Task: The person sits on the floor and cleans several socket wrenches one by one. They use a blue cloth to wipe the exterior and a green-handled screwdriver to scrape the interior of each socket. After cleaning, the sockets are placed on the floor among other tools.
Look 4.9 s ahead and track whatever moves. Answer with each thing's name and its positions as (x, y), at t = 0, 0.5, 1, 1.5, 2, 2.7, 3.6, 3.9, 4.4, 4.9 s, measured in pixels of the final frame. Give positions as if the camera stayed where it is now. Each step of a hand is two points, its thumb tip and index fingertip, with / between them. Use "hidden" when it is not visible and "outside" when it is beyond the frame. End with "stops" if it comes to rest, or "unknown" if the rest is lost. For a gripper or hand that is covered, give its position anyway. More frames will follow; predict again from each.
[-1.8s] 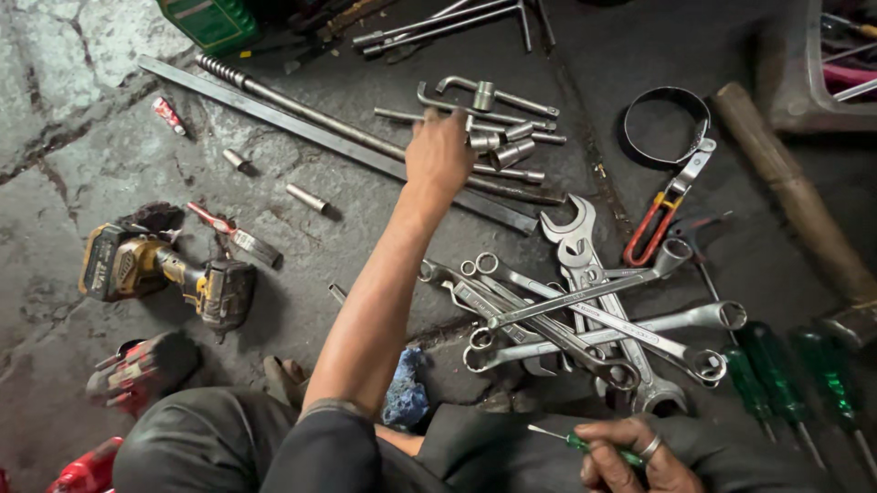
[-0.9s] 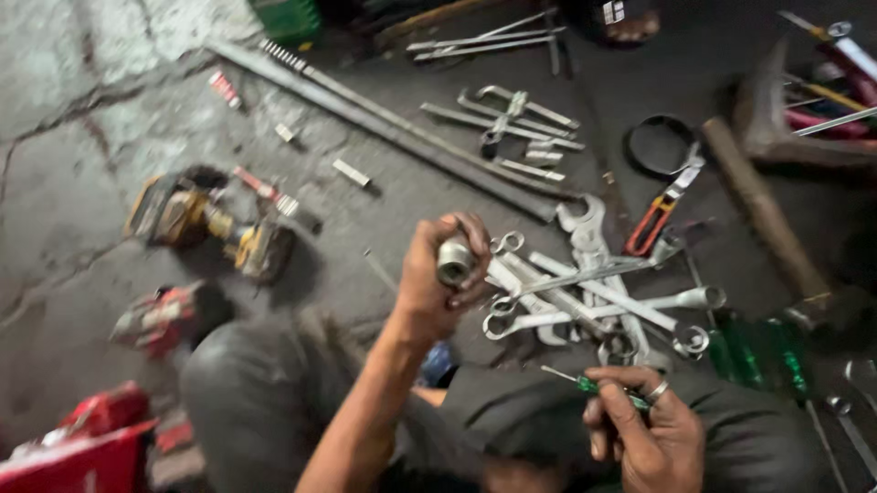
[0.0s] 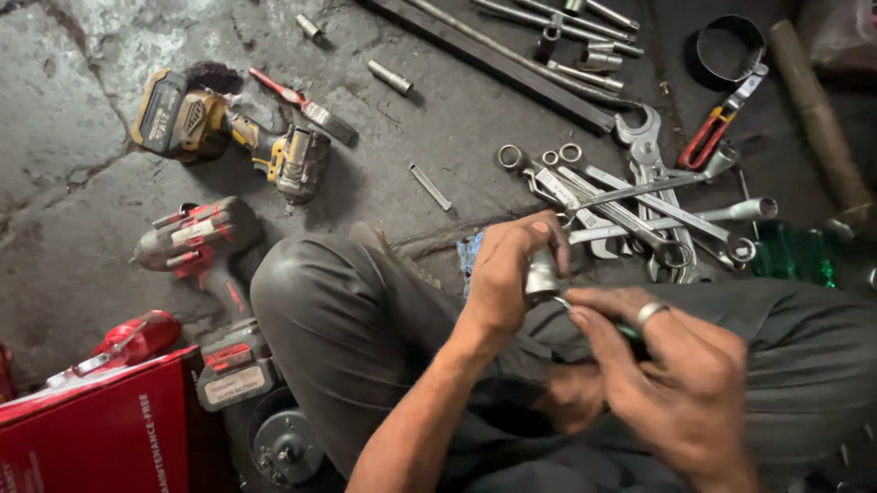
small green-handled screwdriver: (617, 326) (582, 364) (634, 336) (596, 300) (619, 324) (615, 332) (607, 310) (596, 312) (609, 313) (599, 307)
chrome socket: (541, 275) (531, 279) (545, 272) (554, 271) (557, 272) (553, 271) (553, 268) (566, 275) (568, 272) (578, 279)
left hand: (534, 229)/(557, 265) (538, 230)/(550, 268) (552, 230)/(567, 272) (561, 234)/(575, 270) (548, 229)/(576, 267) (536, 231)/(566, 267) (527, 238)/(564, 263) (536, 236)/(571, 263) (540, 241)/(572, 260) (548, 242)/(574, 264)
right hand: (577, 313)/(582, 289) (605, 365)/(595, 342) (618, 332)/(621, 307) (613, 297)/(594, 291) (591, 318)/(593, 300) (593, 323)/(597, 304) (618, 323)/(631, 313) (604, 321)/(616, 313) (615, 321)/(629, 314) (606, 312)/(617, 298)

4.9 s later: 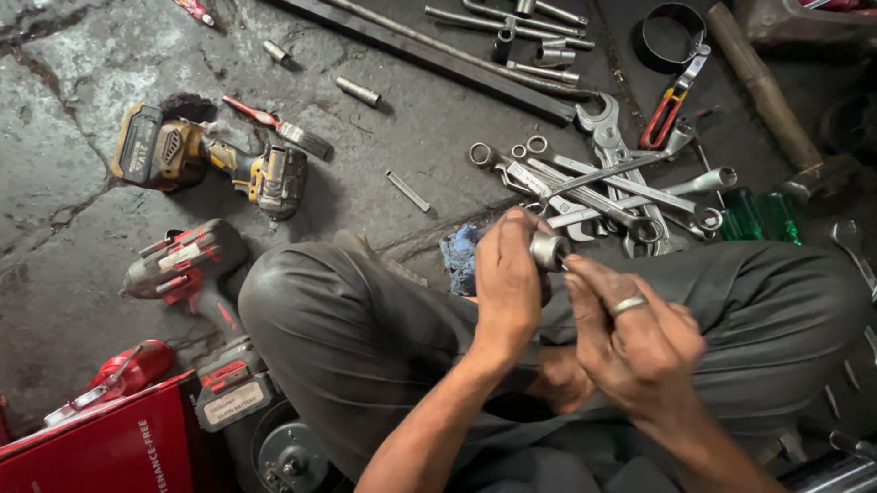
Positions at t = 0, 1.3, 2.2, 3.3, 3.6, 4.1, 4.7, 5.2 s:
small green-handled screwdriver: (566, 268) (579, 293) (604, 293) (726, 334) (719, 344) (590, 289) (627, 293) (631, 294)
chrome socket: (548, 251) (547, 264) (540, 262) (703, 280) (690, 292) (565, 258) (551, 231) (569, 244)
left hand: (516, 218)/(543, 237) (538, 208)/(537, 240) (536, 206)/(554, 255) (497, 193)/(606, 190) (479, 198)/(588, 155) (529, 214)/(590, 188) (509, 204)/(560, 202) (521, 216)/(555, 242)
right hand: (573, 272)/(581, 257) (618, 324)/(599, 299) (631, 314)/(623, 290) (768, 281)/(707, 257) (761, 292)/(693, 269) (599, 263)/(591, 229) (608, 294)/(620, 269) (590, 269)/(600, 258)

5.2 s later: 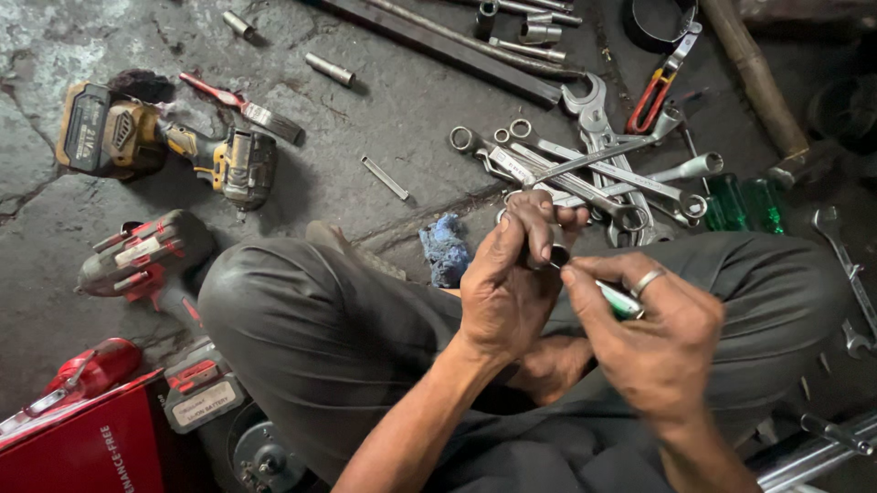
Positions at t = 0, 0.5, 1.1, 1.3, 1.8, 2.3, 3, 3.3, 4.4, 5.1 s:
small green-handled screwdriver: (615, 299) (612, 291) (643, 298) (710, 272) (703, 274) (632, 285) (700, 258) (681, 293) (615, 288) (613, 290)
chrome socket: (551, 253) (572, 248) (555, 222) (530, 190) hidden hidden (476, 9) stops
chrome socket: hidden hidden outside outside outside outside (561, 170) (549, 245) (559, 266) (563, 275)
left hand: (500, 217)/(536, 244) (505, 224)/(535, 259) (536, 222)/(540, 203) (528, 198)/(521, 184) (470, 33)/(466, 16) outside (565, 106)/(596, 158) (522, 209)/(548, 247) (532, 231)/(554, 270) (544, 236)/(553, 280)
right hand: (573, 272)/(584, 261) (576, 271)/(589, 268) (632, 289)/(631, 292) (690, 264)/(687, 256) (685, 265)/(689, 252) (642, 272)/(643, 264) (681, 254)/(682, 243) (646, 279)/(669, 258) (613, 307)/(633, 288) (618, 300)/(634, 286)

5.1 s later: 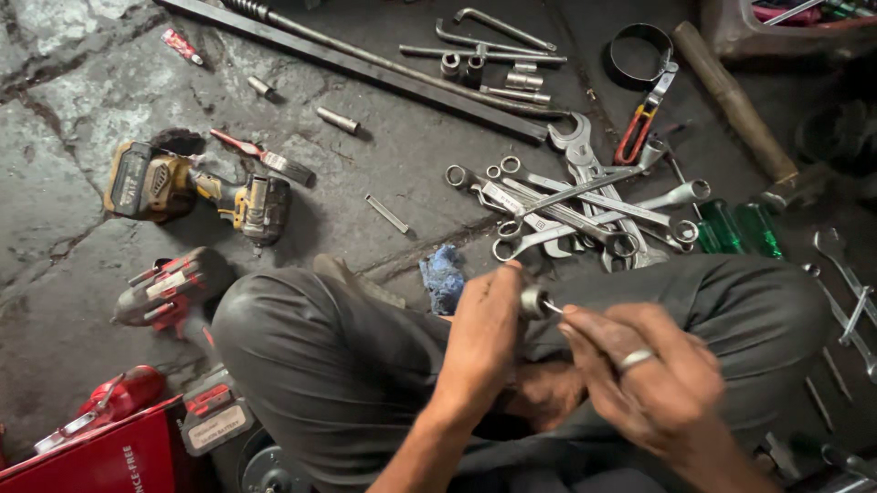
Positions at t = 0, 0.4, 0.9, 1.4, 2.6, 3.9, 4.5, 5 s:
small green-handled screwdriver: (560, 312) (571, 311) (615, 336) (617, 338) (613, 338) hidden (697, 369) (665, 341)
chrome socket: (534, 301) (533, 301) (542, 317) (547, 316) (544, 305) (555, 324) (549, 317) (557, 320)
left hand: (510, 265)/(522, 306) (511, 266)/(534, 301) (528, 272)/(545, 313) (535, 270)/(555, 313) (537, 267)/(554, 308) (555, 297)/(567, 316) (550, 275)/(559, 321) (546, 272)/(557, 312)
right hand: (568, 322)/(577, 308) (583, 323)/(592, 310) (605, 342)/(605, 318) (597, 341)/(599, 318) (587, 336)/(600, 317) (588, 364)/(581, 346) (735, 354)/(717, 350) (648, 352)/(648, 322)

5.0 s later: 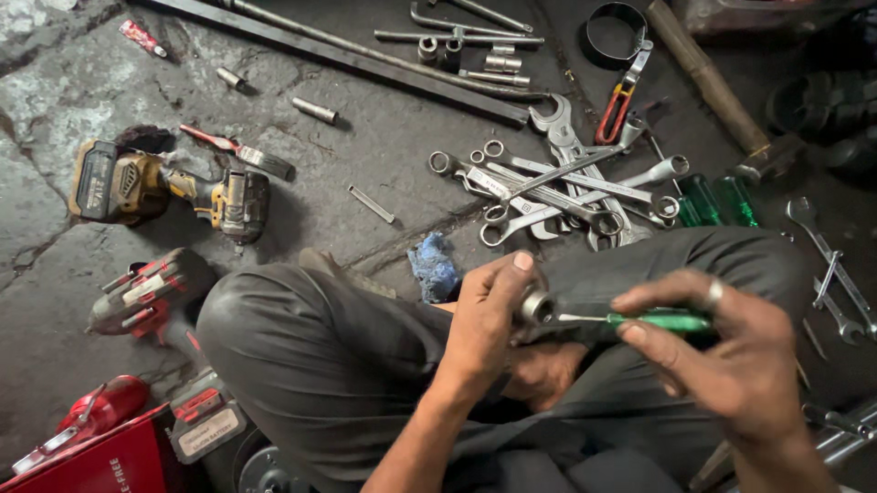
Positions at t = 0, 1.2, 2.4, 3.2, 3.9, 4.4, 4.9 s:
small green-handled screwdriver: (644, 320) (577, 340) (616, 386) (562, 368) (594, 330) (596, 324) (594, 321)
chrome socket: (537, 307) (536, 317) (499, 274) (493, 275) (505, 256) (510, 261) (517, 268)
left hand: (524, 259)/(537, 299) (536, 270)/(530, 305) (487, 239)/(514, 267) (462, 241)/(523, 270) (471, 243)/(523, 229) (479, 243)/(526, 244) (486, 248)/(531, 250)
right hand: (628, 332)/(626, 303) (587, 368)/(583, 333) (597, 379)/(612, 358) (570, 346)/(574, 399) (615, 329)/(591, 343) (577, 323)/(581, 298) (561, 311)/(576, 297)

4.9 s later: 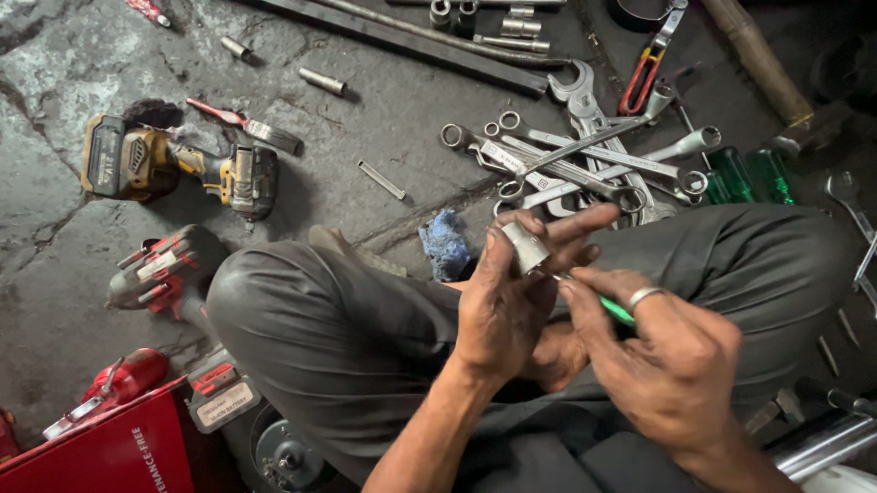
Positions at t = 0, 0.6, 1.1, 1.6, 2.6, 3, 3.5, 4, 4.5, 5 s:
small green-handled screwdriver: (604, 303) (584, 302) (569, 290) (562, 266) (585, 287) (575, 287) (595, 301) (605, 298) (585, 296) (547, 255)
right hand: (570, 292)/(585, 277) (554, 291)/(570, 277) (550, 290)/(567, 268) (554, 272)/(569, 254) (550, 270)/(562, 254) (544, 279)/(561, 267) (562, 293)/(578, 284) (572, 283)/(583, 266) (552, 273)/(562, 269) (554, 267)/(560, 264)

